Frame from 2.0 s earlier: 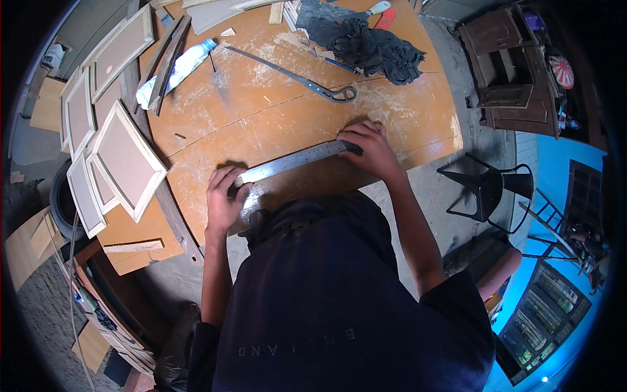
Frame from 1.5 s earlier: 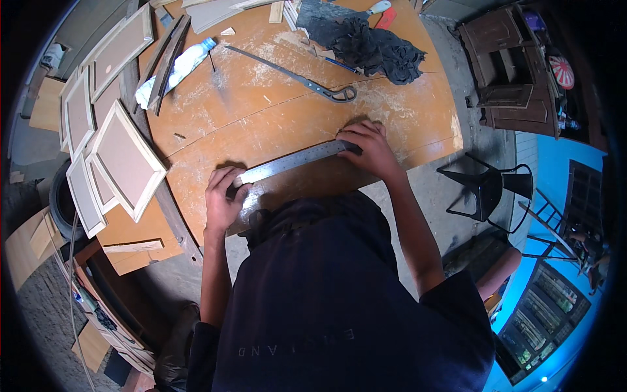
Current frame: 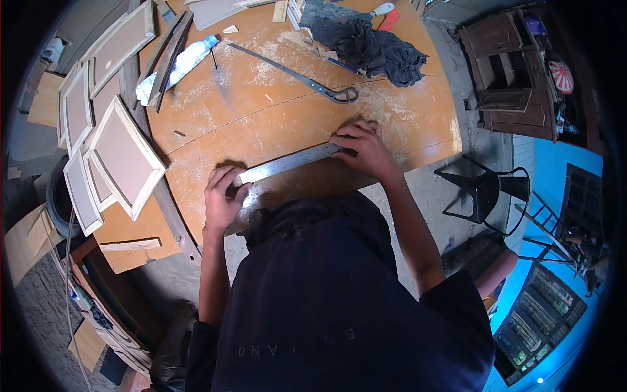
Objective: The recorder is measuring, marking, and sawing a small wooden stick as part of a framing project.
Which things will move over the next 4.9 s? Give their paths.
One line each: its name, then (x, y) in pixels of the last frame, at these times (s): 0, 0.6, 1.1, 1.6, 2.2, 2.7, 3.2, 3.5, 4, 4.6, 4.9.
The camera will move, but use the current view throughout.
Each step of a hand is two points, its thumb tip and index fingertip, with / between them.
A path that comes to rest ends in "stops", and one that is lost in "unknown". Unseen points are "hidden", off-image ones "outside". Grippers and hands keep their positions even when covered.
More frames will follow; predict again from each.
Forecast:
blue pen: (344, 67) (344, 67) (344, 67) (344, 67) (344, 67) (298, 122) (251, 189) (247, 183) (249, 186) (248, 188) (265, 205)
left hand: (248, 187)/(242, 171) (248, 184)/(243, 170) (248, 184)/(243, 169) (251, 183)/(245, 166) (256, 169)/(254, 150) (264, 166)/(259, 142) (265, 166)/(260, 139) (259, 168)/(262, 143) (261, 163)/(263, 142) stops
right hand: (337, 158)/(333, 142) (336, 157)/(333, 140) (301, 174)/(291, 161) (287, 176)/(274, 167) (301, 137)/(297, 129) (349, 66)/(353, 62) (259, 196)/(259, 184) (253, 188)/(255, 174) (254, 189)/(258, 176) (254, 190)/(257, 180) (273, 208)/(275, 196)

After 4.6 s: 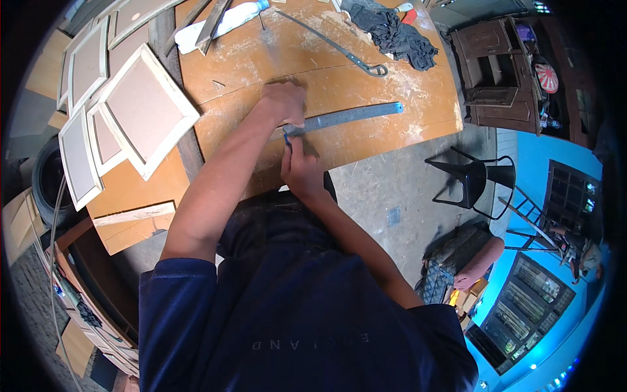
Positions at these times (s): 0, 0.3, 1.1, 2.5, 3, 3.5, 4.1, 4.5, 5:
steel ruler: (343, 117) (343, 115) (356, 110) (404, 94) stops
light wooden stick: hidden hidden (292, 132) (223, 107) (273, 112) (283, 123) (286, 183) (285, 182) (283, 175)
blue pen: (287, 142) (303, 160) (360, 109) (395, 89) (384, 71) (395, 71) stops
narrow hand saw: (337, 47) (337, 47) (337, 47) (337, 47) (337, 47) (329, 50) (316, 159) (312, 174) (319, 163)
left hand: (295, 126)/(292, 107) (297, 126)/(292, 107) (264, 153)/(264, 135) (195, 66)/(195, 68) (305, 99)/(299, 81) (297, 123)/(294, 108) (302, 178)/(289, 169) (295, 179)/(283, 190) (300, 165)/(281, 163)
right hand: (285, 150)/(290, 140) (304, 168)/(307, 157) (368, 120)/(360, 102) (388, 96)/(390, 91) (374, 78)/(380, 73) (343, 72)/(345, 63) (332, 182)/(336, 182) (322, 186)/(327, 184) (324, 177)/(328, 176)

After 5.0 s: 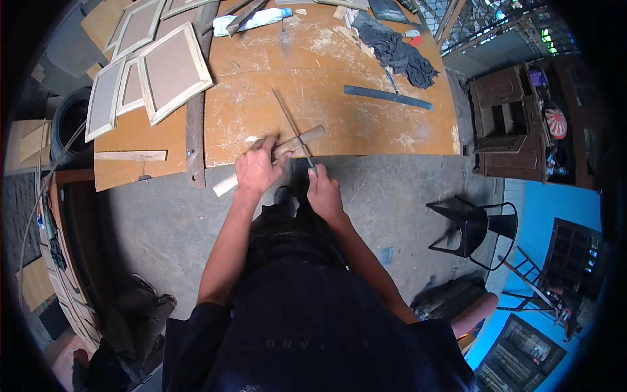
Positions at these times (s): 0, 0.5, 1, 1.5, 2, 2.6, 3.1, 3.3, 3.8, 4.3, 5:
light wooden stick: (270, 159) (286, 140) (289, 145) stops
narrow hand saw: (304, 147) (321, 143) (317, 141) (315, 142) (317, 147) (317, 149) (317, 147) (317, 151) (317, 148) (317, 148) (317, 139)
left hand: (288, 152)/(272, 148) (304, 145)/(304, 132) (307, 148)/(310, 137) (306, 148)/(311, 137) (305, 146)/(312, 136) (304, 146)/(313, 136) (303, 145)/(311, 135) (303, 144)/(312, 133) (302, 144)/(311, 133) (302, 146)/(311, 133) (304, 149)/(313, 136)
right hand: (309, 171)/(314, 172) (319, 170)/(324, 173) (314, 177)/(317, 176) (312, 176)/(318, 177) (315, 183)/(318, 185) (314, 182)/(318, 185) (313, 180)/(318, 184) (315, 185)/(319, 189) (314, 183)/(321, 186) (317, 182)/(321, 186) (320, 171)/(320, 181)

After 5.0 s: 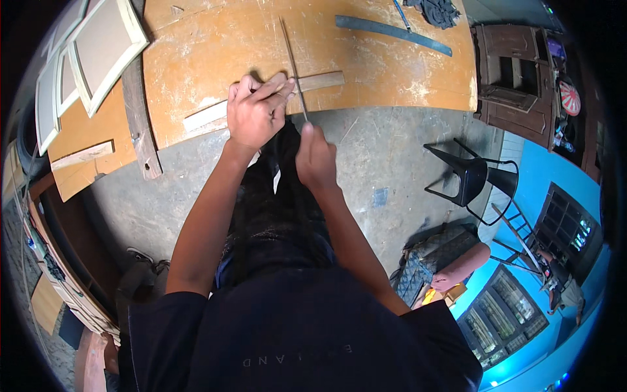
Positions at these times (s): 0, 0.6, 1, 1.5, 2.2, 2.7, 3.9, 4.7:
narrow hand saw: (299, 90) (301, 106) (301, 82) (302, 98) (305, 90) (304, 81) (317, 137) (304, 85)
left hand: (282, 100)/(294, 83) (283, 100)/(293, 83) (283, 101)/(294, 84) (284, 101)/(295, 85) (288, 103)/(300, 87) (286, 102)/(299, 86) (287, 97)/(296, 83) (296, 95)/(296, 80)
right hand: (305, 127)/(305, 137) (309, 137)/(307, 145) (303, 125)/(303, 136) (309, 141)/(307, 151) (309, 125)/(305, 139) (309, 121)/(304, 135) (324, 176)/(318, 189) (310, 124)/(305, 135)

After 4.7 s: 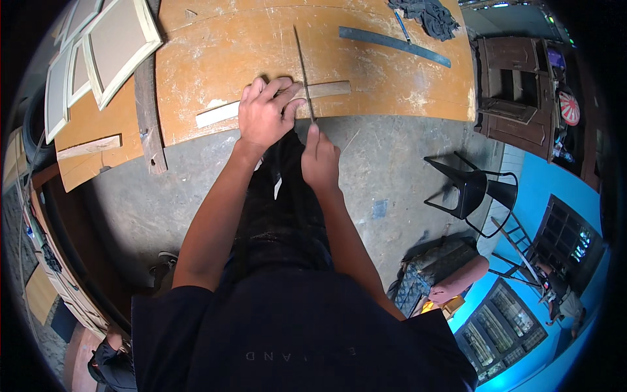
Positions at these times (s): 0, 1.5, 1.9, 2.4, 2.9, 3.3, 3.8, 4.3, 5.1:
light wooden stick: (272, 101) (277, 103) (276, 103) (279, 101) (277, 104) (277, 102) (257, 112) (257, 104) (273, 34)
narrow hand saw: (308, 92) (311, 83) (311, 96) (319, 133) (312, 105) (313, 97) (318, 134) (338, 72) (340, 17)
left hand: (300, 101)/(300, 87) (302, 108)/(306, 92) (303, 106)/(307, 90) (302, 103)/(306, 86) (303, 108)/(307, 93) (303, 106)/(307, 90) (304, 104)/(307, 89) (305, 104)/(309, 85) outside
right hand: (313, 130)/(307, 141) (314, 122)/(309, 136) (314, 131)/(309, 142) (322, 167)/(314, 183) (315, 143)/(308, 155) (315, 133)/(308, 148) (322, 167)/(316, 182) (336, 102)/(334, 111) (343, 48)/(354, 51)

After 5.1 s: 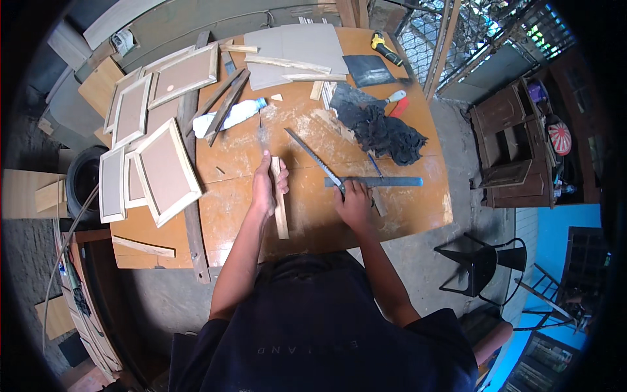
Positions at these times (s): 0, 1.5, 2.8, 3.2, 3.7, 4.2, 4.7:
steel ruler: (375, 181) (373, 176) (310, 194) (303, 200) (304, 197) (304, 196) (300, 194)
light wooden stick: (279, 197) (267, 215) (276, 219) (278, 223) (289, 221) stops
narrow hand saw: (326, 171) (317, 183) stops
left hand: (266, 151)/(284, 166) (284, 210)/(281, 191) (285, 206)/(277, 190) (284, 202)/(276, 188) (286, 203)/(277, 188) (273, 182)/(270, 169) (271, 178)/(268, 175)
right hand: (335, 189)/(345, 189) (353, 172)/(354, 167) (318, 212)/(321, 198) (312, 218)/(316, 199) (317, 216)/(322, 198) (319, 217)/(324, 198) (315, 215)/(317, 198)

